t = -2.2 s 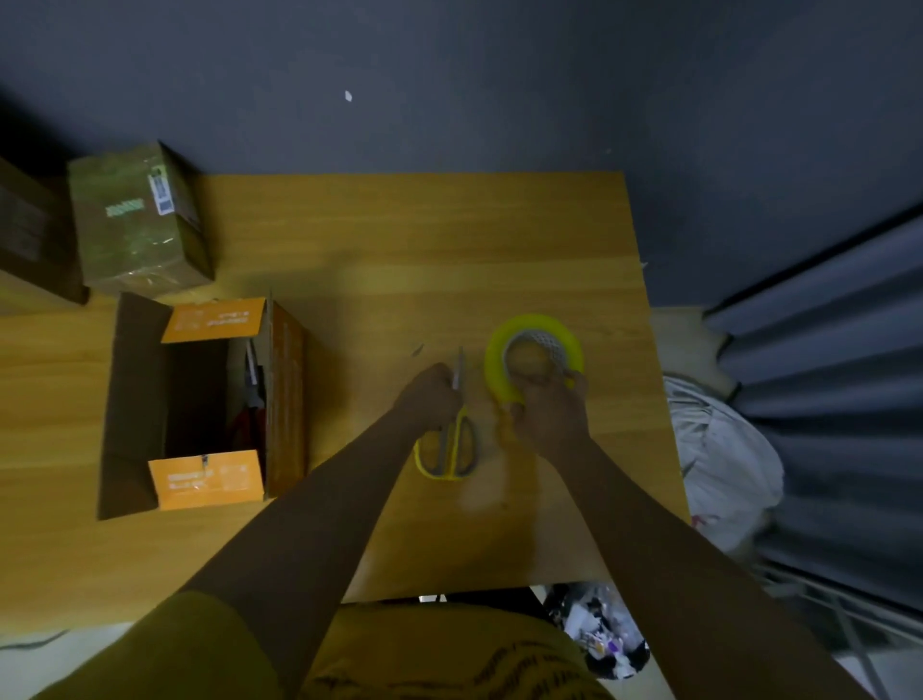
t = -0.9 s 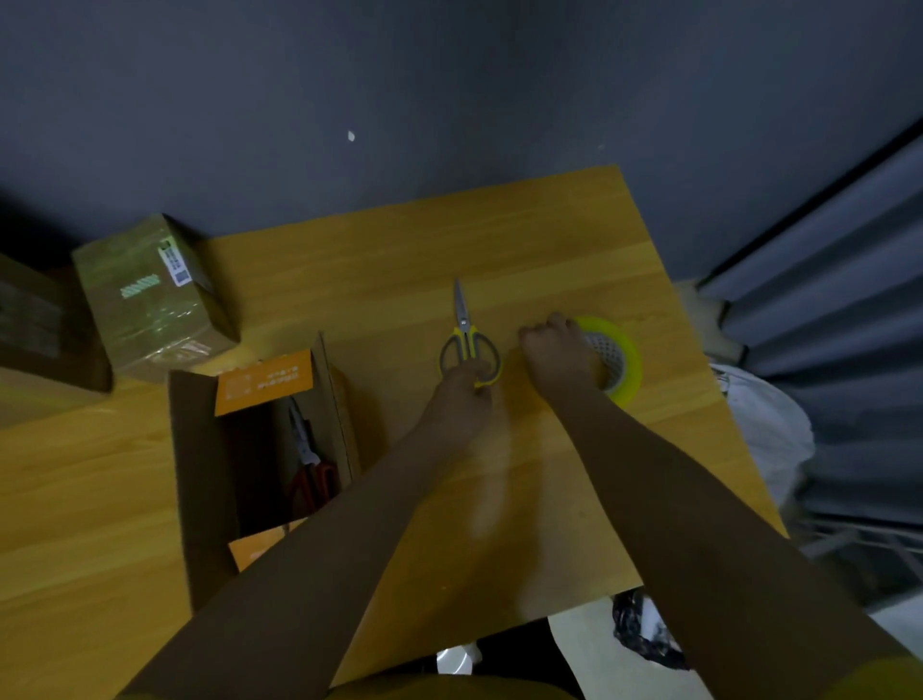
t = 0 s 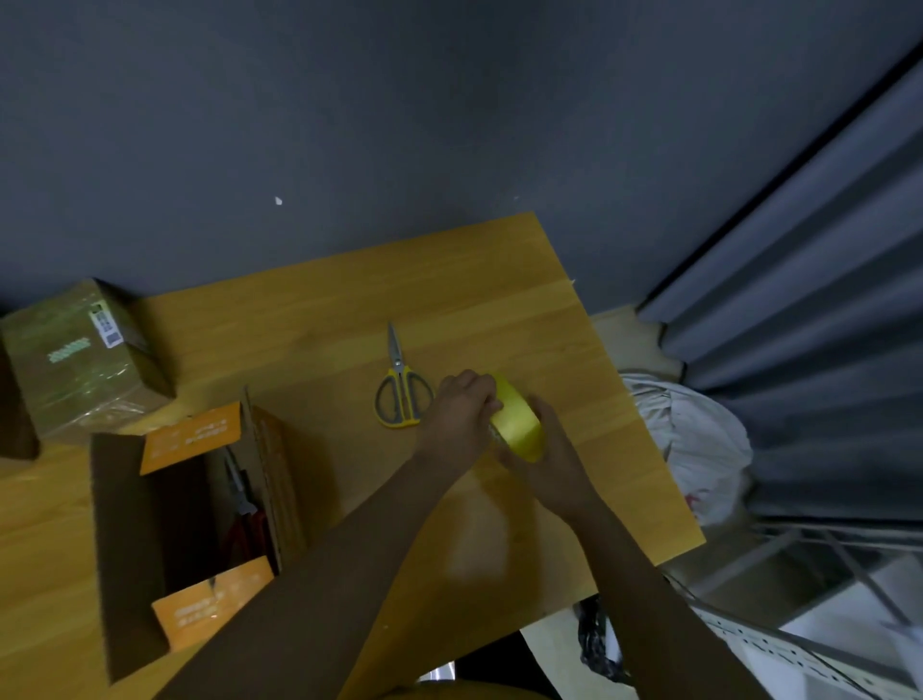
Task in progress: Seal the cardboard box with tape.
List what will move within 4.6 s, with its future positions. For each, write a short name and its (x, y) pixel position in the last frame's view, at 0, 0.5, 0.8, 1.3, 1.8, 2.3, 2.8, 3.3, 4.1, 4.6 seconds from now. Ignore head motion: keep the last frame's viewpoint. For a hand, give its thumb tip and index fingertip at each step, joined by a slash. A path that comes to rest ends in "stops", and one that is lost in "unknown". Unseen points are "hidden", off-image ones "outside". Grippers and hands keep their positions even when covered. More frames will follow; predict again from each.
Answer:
yellow-handled scissors: (401, 384) (401, 384) (401, 384) (401, 384) (401, 384) (397, 383) (473, 404) (540, 449) (516, 503) (497, 527)
yellowish roll of packing tape: (515, 419) (525, 419) (551, 427) (539, 450) (562, 440) (561, 451) stops
strip of clear tape: hidden (481, 395) (463, 437) (463, 456) (465, 464) (430, 468) (454, 453) (454, 447) (421, 441) (436, 458)
left hand: (494, 401)/(486, 405) (451, 386)/(443, 396) (427, 429)/(424, 434) (440, 449)/(429, 449) (414, 465)/(408, 473) (404, 465)/(407, 463) (406, 456)/(411, 454) (405, 453)/(408, 452) (405, 446)/(394, 440) (416, 459)/(409, 448)
right hand: (493, 444)/(517, 394) (499, 424)/(529, 408) (488, 450)/(542, 428) (505, 486)/(525, 472) (515, 456)/(553, 446) (387, 392)/(415, 394) (469, 411)/(491, 410) (547, 428)/(554, 399) (500, 507)/(532, 511) (506, 524)/(522, 527)

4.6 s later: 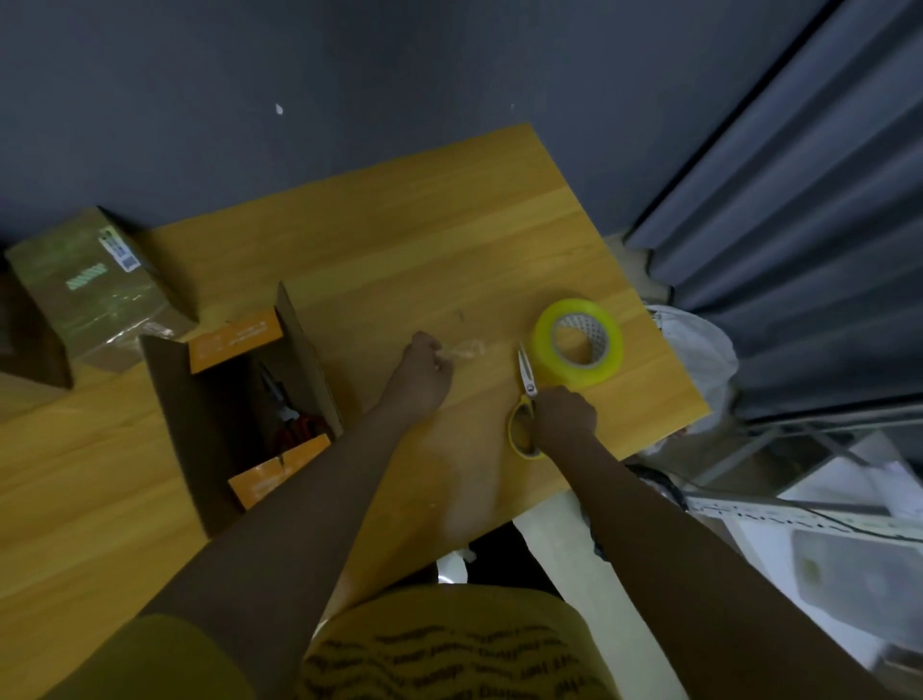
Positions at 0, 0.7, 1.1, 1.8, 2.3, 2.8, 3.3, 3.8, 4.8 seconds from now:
strip of clear tape: (464, 351) (337, 306) (90, 268) outside outside outside outside (14, 328) (135, 331)
left hand: (447, 352)/(437, 346) (306, 317)/(309, 324) (66, 243)/(85, 265) outside outside outside outside outside (89, 289)/(77, 316)
right hand: (534, 405)/(547, 408) (360, 304)/(373, 290) (276, 241)/(243, 246) outside outside outside outside (48, 314)/(56, 307) (178, 351)/(160, 350)

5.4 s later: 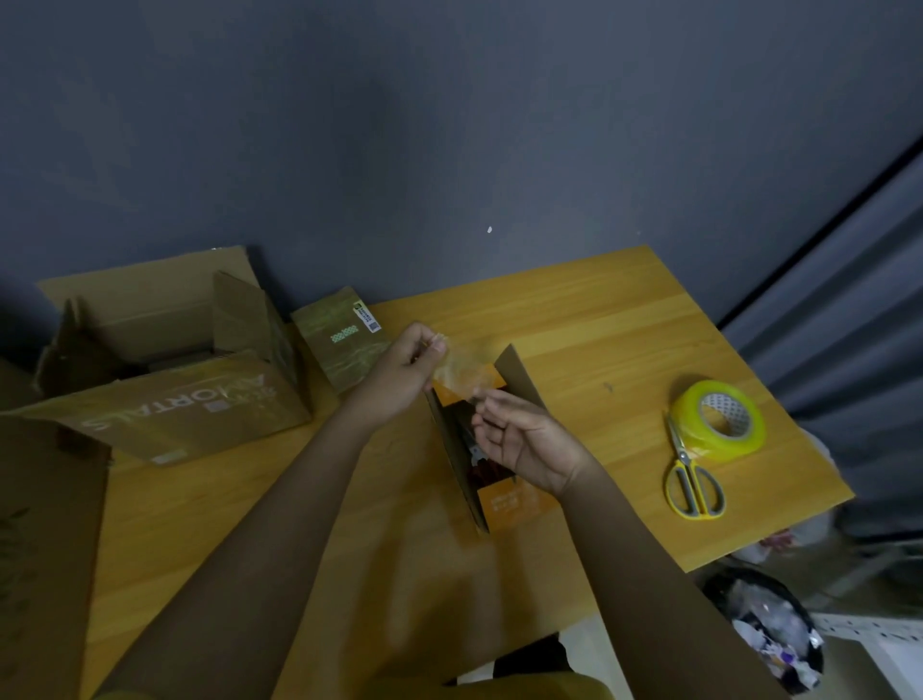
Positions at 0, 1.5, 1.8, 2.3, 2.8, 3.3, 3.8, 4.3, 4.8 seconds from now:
small cardboard box with orange flaps: (483, 450) (483, 450) (483, 450) (510, 445) (491, 461) stops
strip of clear tape: (463, 369) (473, 368) (539, 377) (593, 376) (456, 423) (448, 442) (450, 467) stops
left hand: (443, 339)/(437, 355) (459, 350)/(453, 364) (451, 337)/(448, 307) (472, 422)/(438, 386) (425, 453)/(394, 437) (414, 429)/(423, 435) (413, 448)/(413, 451) stops
right hand: (482, 401)/(469, 391) (498, 383)/(493, 380) (569, 379)/(564, 379) (575, 356)/(573, 361) (472, 405)/(468, 412) (474, 426)/(469, 433) (482, 449)/(477, 460) stops

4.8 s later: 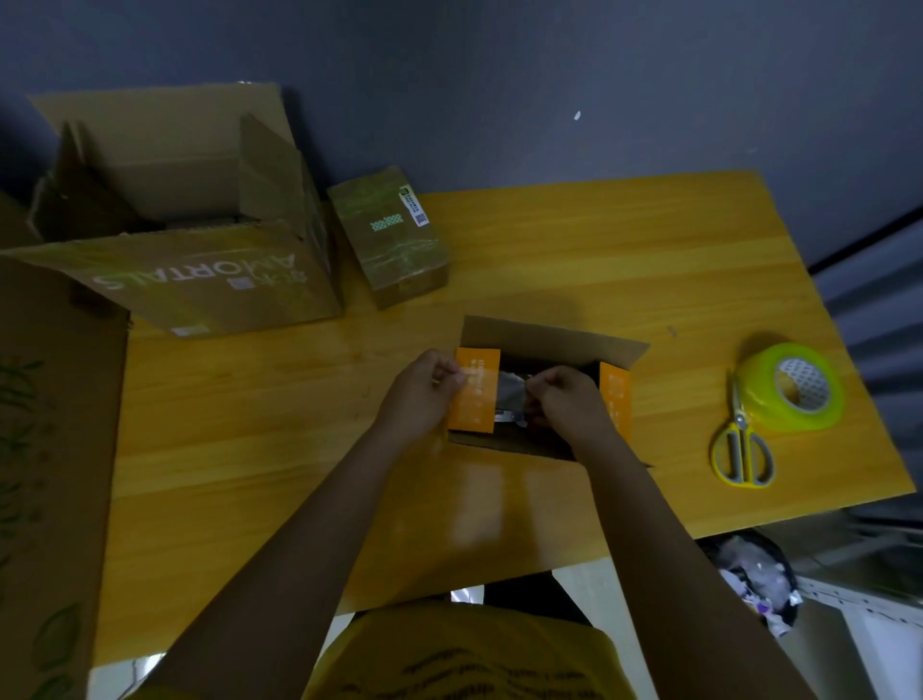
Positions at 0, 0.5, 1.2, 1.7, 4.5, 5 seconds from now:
small cardboard box with orange flaps: (542, 391) (542, 390) (542, 392) (542, 388) (513, 343) (509, 346)
left hand: (461, 370)/(458, 370) (465, 369)/(460, 360) (466, 377)/(471, 346) (482, 372)/(521, 344) (470, 410)/(467, 401) (499, 408)/(498, 409)
right hand: (533, 378)/(527, 387) (525, 376)/(515, 376) (524, 383)/(507, 378) (523, 384)/(513, 380) (481, 393)/(490, 406) (501, 394)/(503, 398)

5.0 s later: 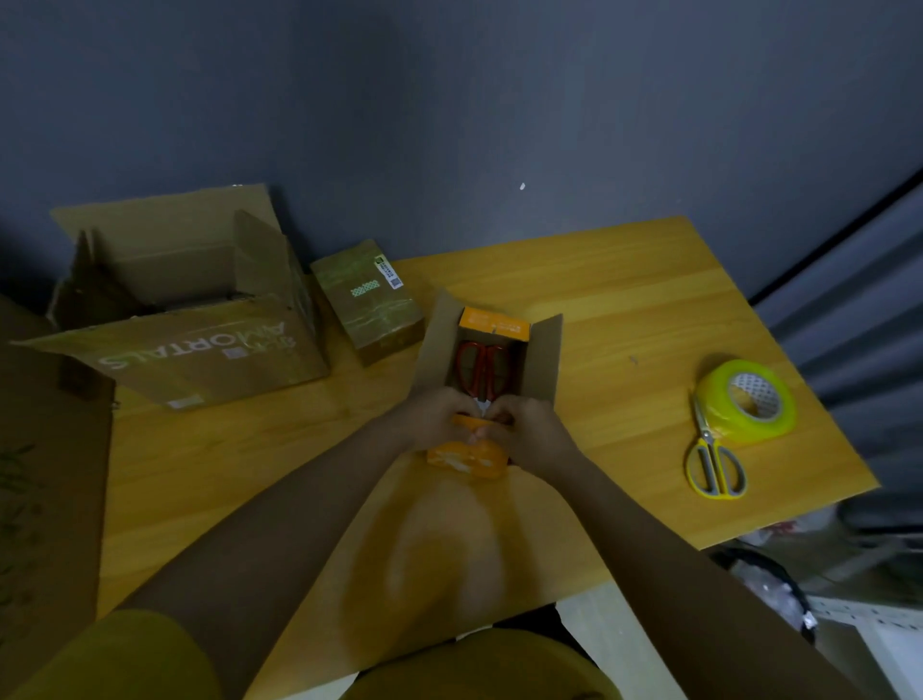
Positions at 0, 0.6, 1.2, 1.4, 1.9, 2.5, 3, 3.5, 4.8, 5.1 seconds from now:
yellow-handled scissors: (711, 450) (711, 450) (711, 450) (711, 450) (711, 450) (711, 450) (711, 450) (695, 438) (724, 444) (729, 446)
small cardboard box with orange flaps: (485, 384) (482, 386) (482, 393) (482, 392) (467, 378) (509, 380) stops
strip of clear tape: (476, 429) (479, 430) (455, 431) (455, 428) hidden hidden hidden hidden hidden hidden
left hand: (479, 440)/(478, 440) (479, 424)/(477, 434) (433, 426)/(446, 428) (426, 409)/(447, 402) (580, 367)/(600, 358) (693, 427)/(668, 418) (687, 443)/(670, 435) (685, 434)/(669, 435) (723, 388)/(729, 379) (724, 388)/(729, 380)
right hand: (479, 426)/(481, 430) (490, 431)/(487, 429) (472, 438)/(460, 443) (471, 428)/(465, 432) (613, 409)/(606, 407) (744, 429)/(738, 413) (739, 428)/(735, 401) (693, 446)/(708, 457) (731, 444)/(740, 446) (738, 446)/(741, 447)

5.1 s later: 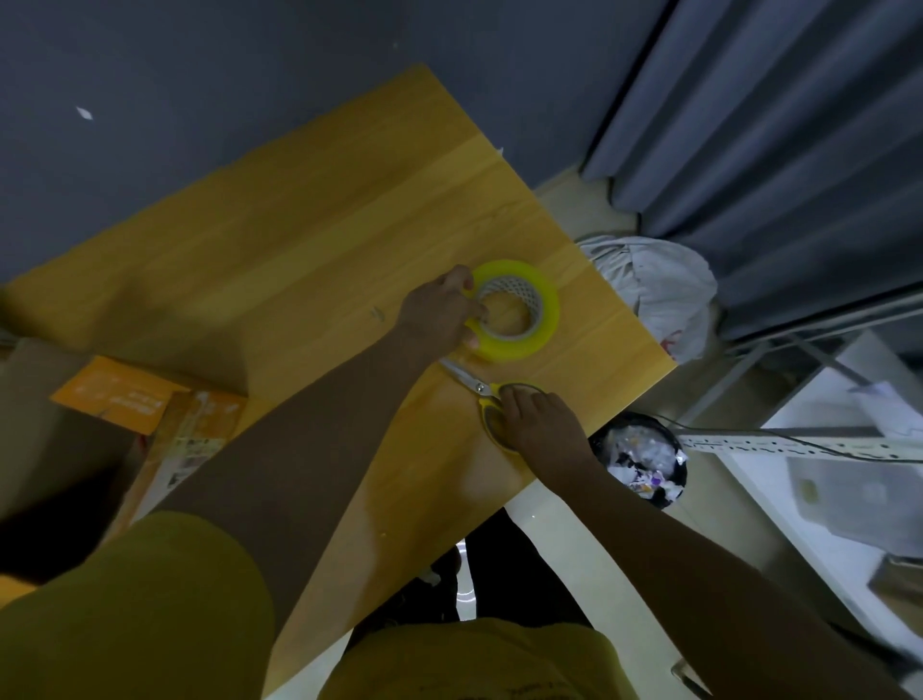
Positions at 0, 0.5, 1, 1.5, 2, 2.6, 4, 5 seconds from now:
yellow-handled scissors: (490, 397) (496, 442) (483, 428) (483, 428) (483, 428) (483, 428) (409, 324) (428, 386)
yellowish roll of packing tape: (508, 309) (509, 307) (508, 308) (504, 306) (479, 319) (472, 303) (439, 321) (439, 321)
strip of clear tape: hidden hidden hidden (453, 346) (416, 350) (392, 347) (380, 349) (353, 360)
left hand: (473, 325)/(485, 307) (474, 332)/(484, 305) (475, 359)/(443, 314) (441, 355)/(443, 354) (398, 363)/(395, 366) (347, 359)/(349, 366) (343, 379)/(347, 357) (336, 373)/(337, 365)
right hand: (494, 399)/(510, 389) (507, 449)/(518, 442) (508, 397)/(511, 388) (493, 365)/(496, 323) (471, 371)/(481, 343) (453, 352)/(476, 323) (411, 292)/(400, 260) (454, 380)/(459, 377)

